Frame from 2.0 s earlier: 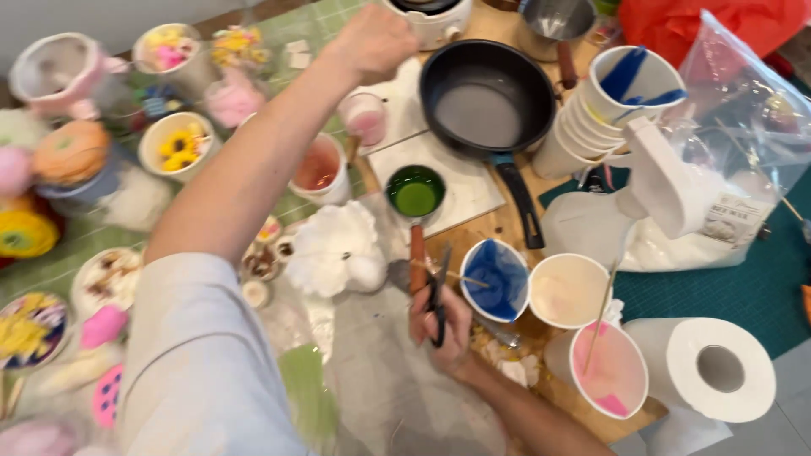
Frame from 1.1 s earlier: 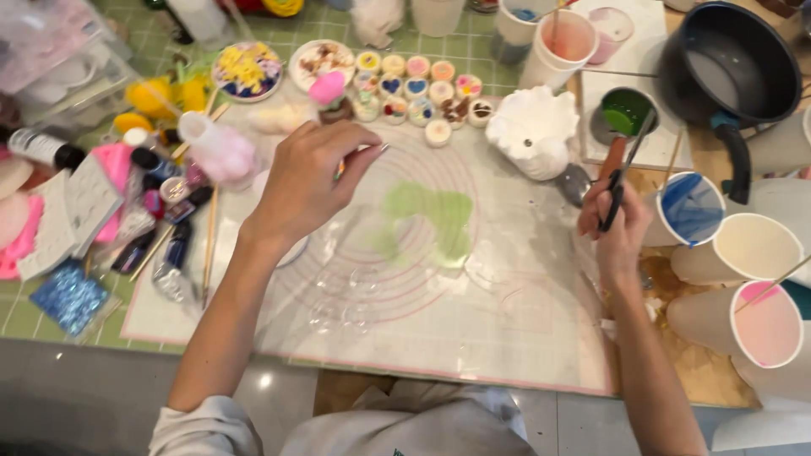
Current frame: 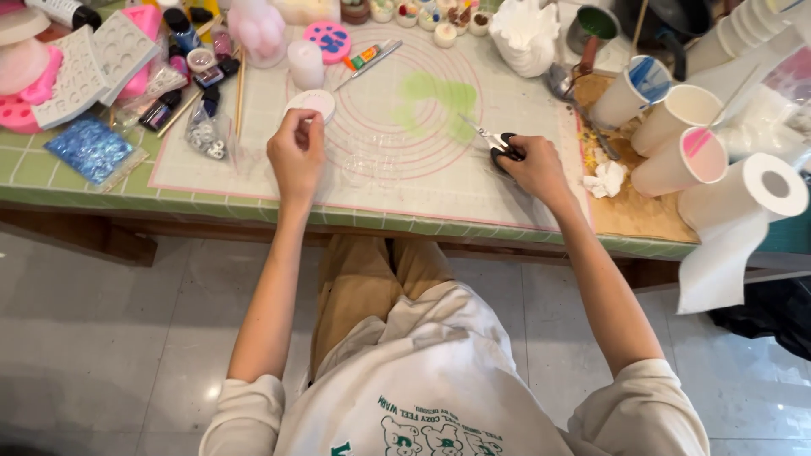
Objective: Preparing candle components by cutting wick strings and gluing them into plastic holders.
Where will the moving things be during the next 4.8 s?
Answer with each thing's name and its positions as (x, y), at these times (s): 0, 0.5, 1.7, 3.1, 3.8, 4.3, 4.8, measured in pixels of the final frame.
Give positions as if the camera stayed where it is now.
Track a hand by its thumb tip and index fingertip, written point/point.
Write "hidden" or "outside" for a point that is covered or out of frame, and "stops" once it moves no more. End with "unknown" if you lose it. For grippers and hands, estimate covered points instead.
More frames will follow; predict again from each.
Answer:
black-handled scissors: (498, 143) (579, 134) (533, 129) (548, 121) stops
clear bag of metal wick tabs: (209, 130) (209, 130) (209, 130) (209, 130) (462, 51) (470, 73) (461, 76)
left hand: (318, 117)/(317, 117) (318, 113)/(319, 118) (320, 127)/(319, 131) (229, 148)/(222, 139) (436, 39)/(443, 33) (440, 67)/(458, 69) (443, 72)/(445, 71)
right hand: (500, 156)/(508, 148) (575, 145)/(586, 138) (554, 134)/(554, 138) (533, 120)/(550, 119) (489, 43)/(473, 45) (471, 82)/(468, 73) (465, 85)/(463, 76)

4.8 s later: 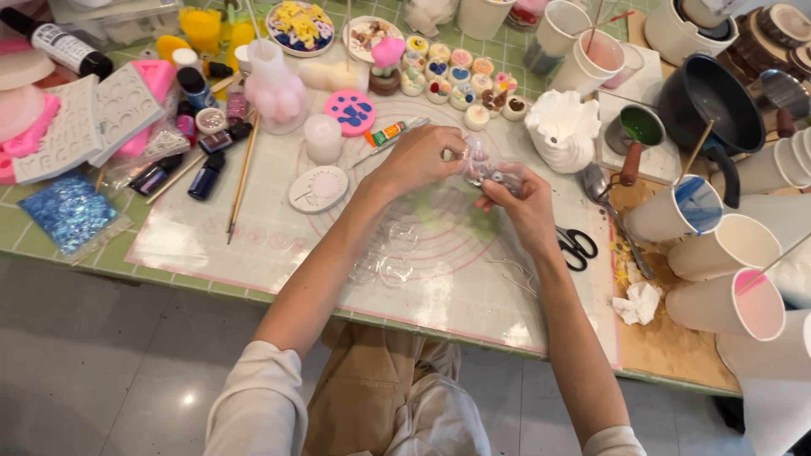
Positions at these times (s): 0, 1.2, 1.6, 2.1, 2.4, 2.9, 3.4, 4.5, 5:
clear bag of metal wick tabs: (484, 168) (493, 165) (489, 168) (492, 167) (492, 167) (501, 163) (501, 165) (497, 185) (503, 182)
left hand: (466, 168)/(469, 165) (480, 169)/(479, 161) (471, 149)/(474, 145) (467, 152)/(473, 149) (473, 147)/(473, 145) (460, 130)/(462, 129) (447, 125)/(458, 128) (479, 188)/(489, 179) (469, 168)/(470, 167)
right hand: (488, 184)/(486, 172) (493, 182)/(491, 175) (497, 178)/(492, 171) (498, 182)/(494, 174) (498, 182)/(494, 174) (503, 182)/(499, 173) (502, 185)/(499, 174) (493, 195)/(486, 194) (495, 192)/(491, 189)

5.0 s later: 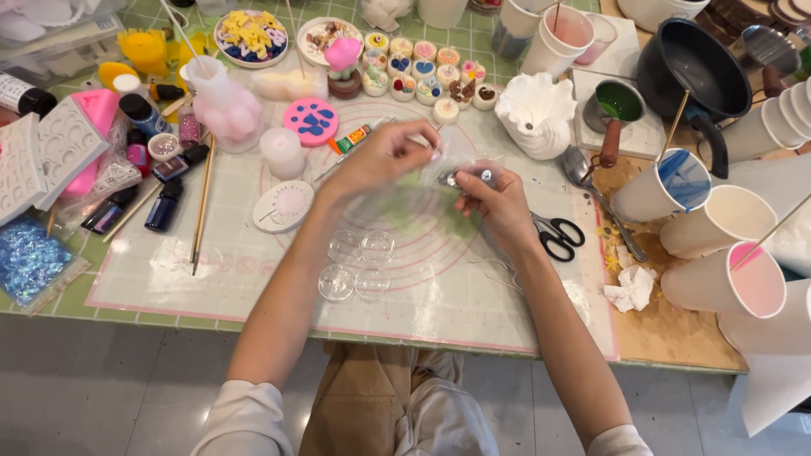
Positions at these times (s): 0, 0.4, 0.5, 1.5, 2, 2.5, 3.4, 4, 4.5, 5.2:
clear bag of metal wick tabs: (466, 167) (482, 147) (476, 148) (448, 161) (327, 132) (139, 172) (156, 166) stops
small metal wick tab: hidden hidden hidden hidden hidden hidden hidden (409, 110) (420, 123) (418, 126)
left hand: (431, 156)/(433, 155) (365, 190)/(366, 183) (365, 195)/(368, 182) (432, 134)/(426, 136) (321, 94)/(319, 97) (100, 172)/(83, 153) (367, 169)/(360, 167) (398, 106)/(411, 93) (412, 123)/(425, 113) (416, 132)/(424, 118)
right hand: (463, 177)/(460, 175) (486, 159)/(481, 159) (482, 162)/(477, 161) (467, 164)/(447, 152) (459, 159)/(438, 154) (494, 221)/(490, 211) (485, 254)/(491, 251) (425, 132)/(418, 127) (432, 139)/(426, 138) (426, 139)/(422, 135)

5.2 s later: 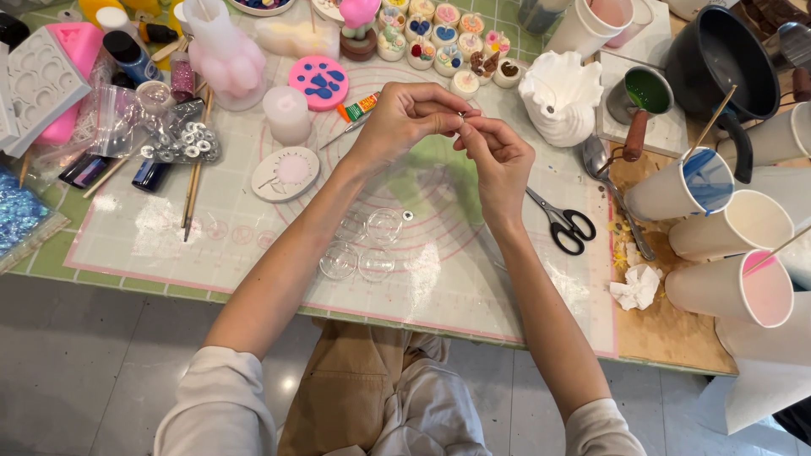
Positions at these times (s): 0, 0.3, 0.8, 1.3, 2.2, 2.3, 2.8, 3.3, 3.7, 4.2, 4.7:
green and orange glue tube: (360, 108) (360, 108) (360, 108) (360, 108) (360, 108) (360, 108) (360, 108) (360, 108) (360, 108) (369, 103) (377, 98)
short white wick string: (461, 119) (462, 120) (459, 116) (456, 109) (454, 128) (454, 128) (449, 124) (447, 117) (447, 132) (466, 114) (459, 128)
small metal wick tab: (460, 114) (461, 118) (457, 115) (459, 118) (457, 125) (456, 126) (453, 136) (450, 137) (442, 143) (453, 131) (447, 140)
left hand: (457, 120)/(467, 105) (455, 122)/(466, 110) (454, 119)/(463, 108) (455, 114)/(460, 106) (455, 117)/(459, 123) (455, 116)/(456, 125) (451, 108)/(446, 121) (451, 106)/(445, 118) (448, 119)/(443, 125) (376, 137)/(378, 132) (366, 114)/(372, 96)
right hand: (467, 129)/(462, 123) (470, 126)/(461, 125) (469, 125)/(455, 124) (466, 127)/(449, 124) (470, 127)/(447, 134) (469, 128)/(448, 136) (464, 135)/(450, 144) (460, 139)/(441, 137) (448, 147)/(435, 147) (460, 133)/(453, 133) (452, 140)/(447, 136)

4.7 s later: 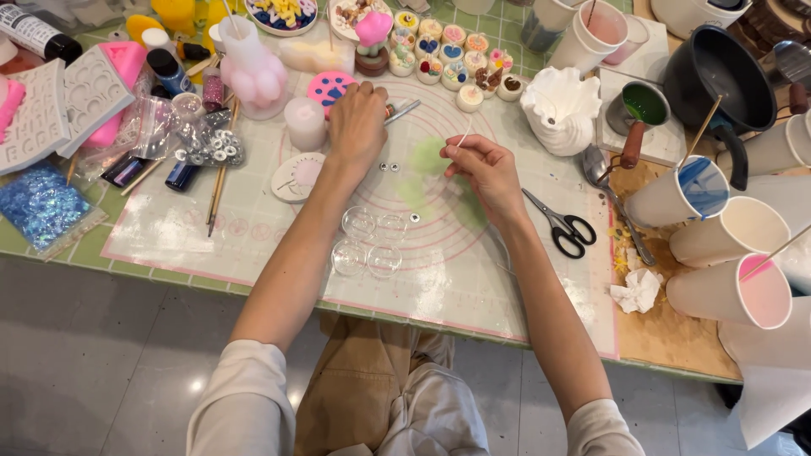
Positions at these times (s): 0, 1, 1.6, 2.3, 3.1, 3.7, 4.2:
green and orange glue tube: (384, 110) (322, 181) (339, 207) (351, 211) (297, 165) stops
short white wick string: (461, 138) (414, 146) (407, 163) (407, 165) (384, 226) (372, 225) (370, 226)
small metal wick tab: (450, 149) (406, 167) (403, 189) (402, 192) hidden hidden hidden
left hand: (374, 125)/(379, 108) (334, 185)/(339, 175) (361, 215)/(362, 212) (374, 218)/(368, 215) (306, 154)/(321, 161) (317, 159)/(328, 167) (320, 161)/(330, 170)
right hand: (454, 150)/(449, 145) (408, 167)/(406, 168) (404, 189)/(404, 189) (403, 191)/(403, 191) (388, 226)/(386, 219) (384, 230)/(384, 222) (382, 231)/(383, 224)

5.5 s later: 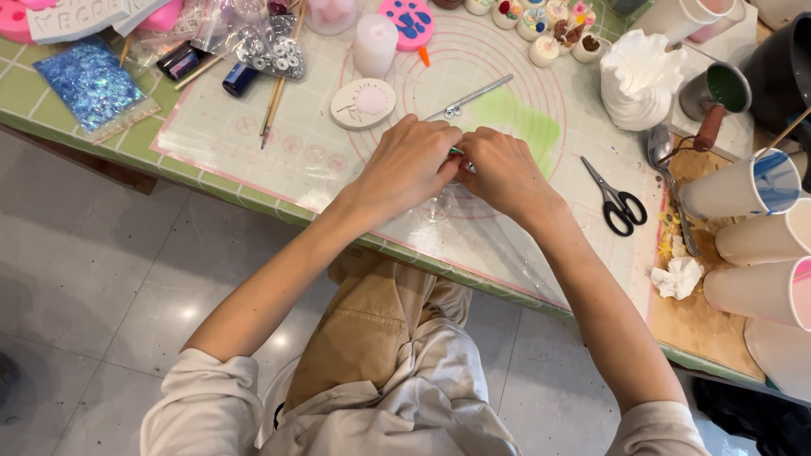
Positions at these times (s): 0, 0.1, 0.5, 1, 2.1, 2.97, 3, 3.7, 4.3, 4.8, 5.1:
green and orange glue tube: (454, 151) (453, 151) (454, 151) (453, 149) (448, 149) (406, 129) (404, 129) (382, 129) (413, 140) hidden hidden
short white wick string: (468, 165) (469, 166) (471, 169) (467, 165) hidden (457, 163) (457, 163) (451, 172) stops
left hand: (451, 163)/(449, 152) (452, 164)/(450, 154) (452, 163)/(449, 156) (452, 162)/(446, 154) (461, 164)/(453, 156) (422, 152)/(420, 138) (421, 152)/(419, 138) (402, 143)/(399, 134) (402, 154)/(418, 137) (463, 114)/(471, 112) (470, 103)/(482, 102)
right hand: (461, 172)/(463, 159) (462, 172)/(465, 159) (461, 174)/(468, 164) (461, 172)/(467, 164) (463, 176)/(468, 169) (461, 175)/(454, 171) (461, 174)/(455, 170) (498, 167)/(495, 156) (554, 249)/(560, 237) (587, 224)/(592, 221) (587, 224)/(584, 220)

